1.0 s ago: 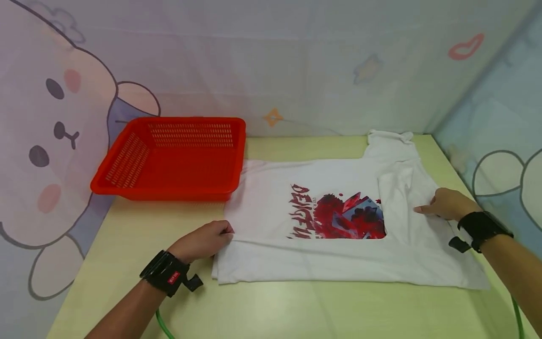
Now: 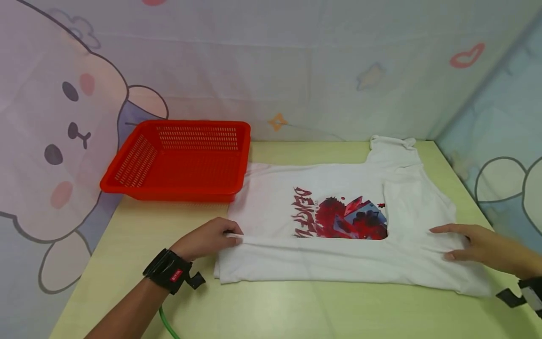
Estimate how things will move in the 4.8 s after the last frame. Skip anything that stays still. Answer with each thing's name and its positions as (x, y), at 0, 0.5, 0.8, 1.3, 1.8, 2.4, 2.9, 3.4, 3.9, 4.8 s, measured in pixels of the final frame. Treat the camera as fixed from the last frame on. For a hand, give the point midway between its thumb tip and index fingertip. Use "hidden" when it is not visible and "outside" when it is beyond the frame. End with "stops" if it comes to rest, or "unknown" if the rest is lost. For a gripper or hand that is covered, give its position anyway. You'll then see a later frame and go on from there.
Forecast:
left hand: (242, 237) (242, 239) (237, 245) (236, 242) (241, 223) (236, 224) (230, 223) (234, 235) (238, 227) (284, 172)
right hand: (425, 237) (447, 228) (460, 222) (472, 225) (438, 214) (430, 209) (436, 220) (446, 242) (449, 224) (415, 165)

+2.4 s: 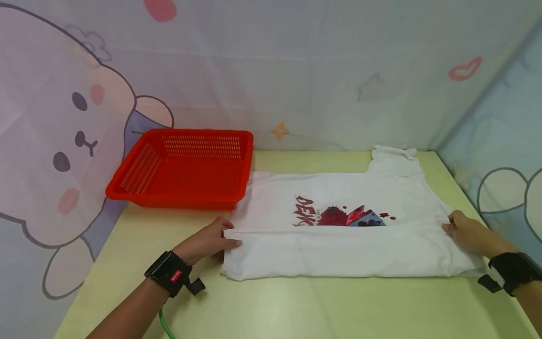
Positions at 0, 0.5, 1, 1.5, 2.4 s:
left hand: (238, 231) (232, 230) (236, 242) (240, 234) (286, 180)
right hand: (432, 218) (438, 229) (448, 251) (451, 234) (416, 174)

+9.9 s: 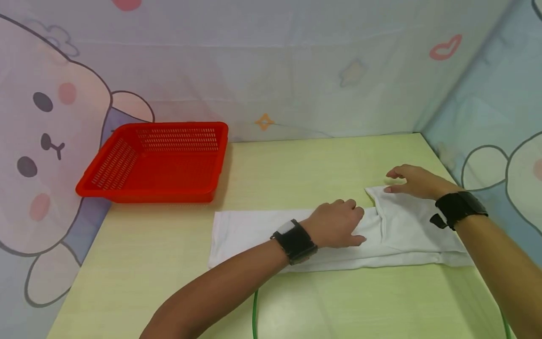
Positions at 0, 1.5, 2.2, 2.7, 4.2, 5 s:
white T-shirt with red graphic print: (340, 252) (339, 224) (338, 222) (339, 222) (351, 248) (352, 253)
left hand: (351, 228) (364, 248) (363, 235) (365, 229) (367, 210) (368, 221)
right hand: (378, 183) (377, 188) (399, 182) (422, 182) (398, 281) (430, 236)

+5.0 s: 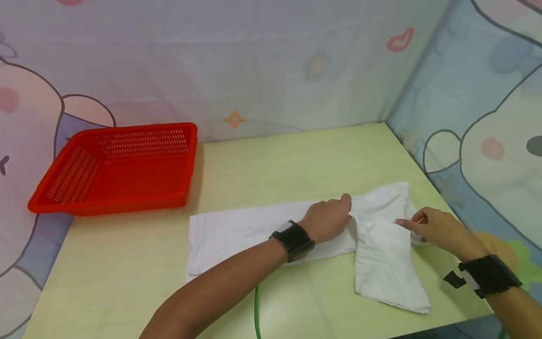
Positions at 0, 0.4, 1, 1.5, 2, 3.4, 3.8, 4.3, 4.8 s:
white T-shirt with red graphic print: (320, 245) (320, 245) (320, 245) (319, 243) (320, 240) (320, 232) (319, 237) (316, 215) (316, 222)
left hand: (340, 211) (341, 211) (340, 209) (340, 207) (335, 201) (330, 181) (342, 199) (350, 235) (350, 245)
right hand: (397, 220) (393, 218) (401, 222) (405, 196) (395, 174) (391, 152) (406, 174) (413, 204) (399, 197)

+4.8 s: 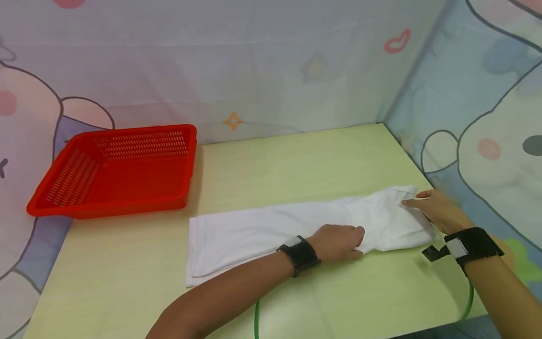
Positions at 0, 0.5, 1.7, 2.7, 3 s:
left hand: (349, 245) (351, 241) (339, 253) (236, 192) (222, 189)
right hand: (397, 196) (395, 197) (385, 183) (388, 202) (385, 198)

